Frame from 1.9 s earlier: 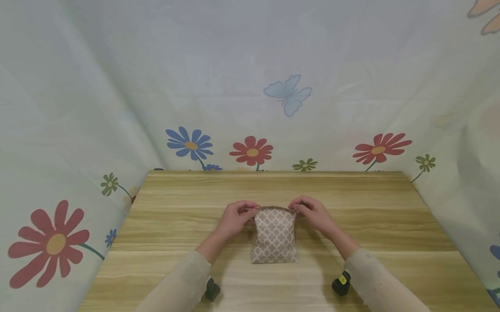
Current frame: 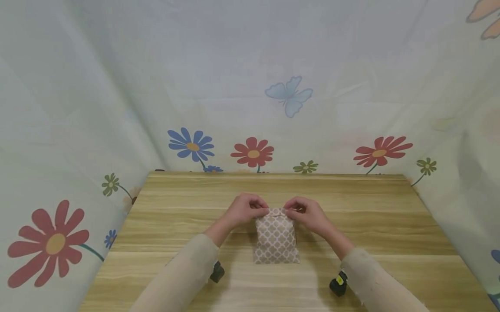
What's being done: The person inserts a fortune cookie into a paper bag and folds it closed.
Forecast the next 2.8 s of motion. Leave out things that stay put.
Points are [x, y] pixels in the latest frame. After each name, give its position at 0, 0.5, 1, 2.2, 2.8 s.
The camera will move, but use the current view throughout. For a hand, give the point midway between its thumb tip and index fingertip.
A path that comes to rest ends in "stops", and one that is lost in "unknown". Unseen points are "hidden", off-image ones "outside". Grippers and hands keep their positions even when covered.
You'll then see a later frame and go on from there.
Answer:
left hand: [263, 209] [263, 208] [262, 209] [256, 211] [256, 216]

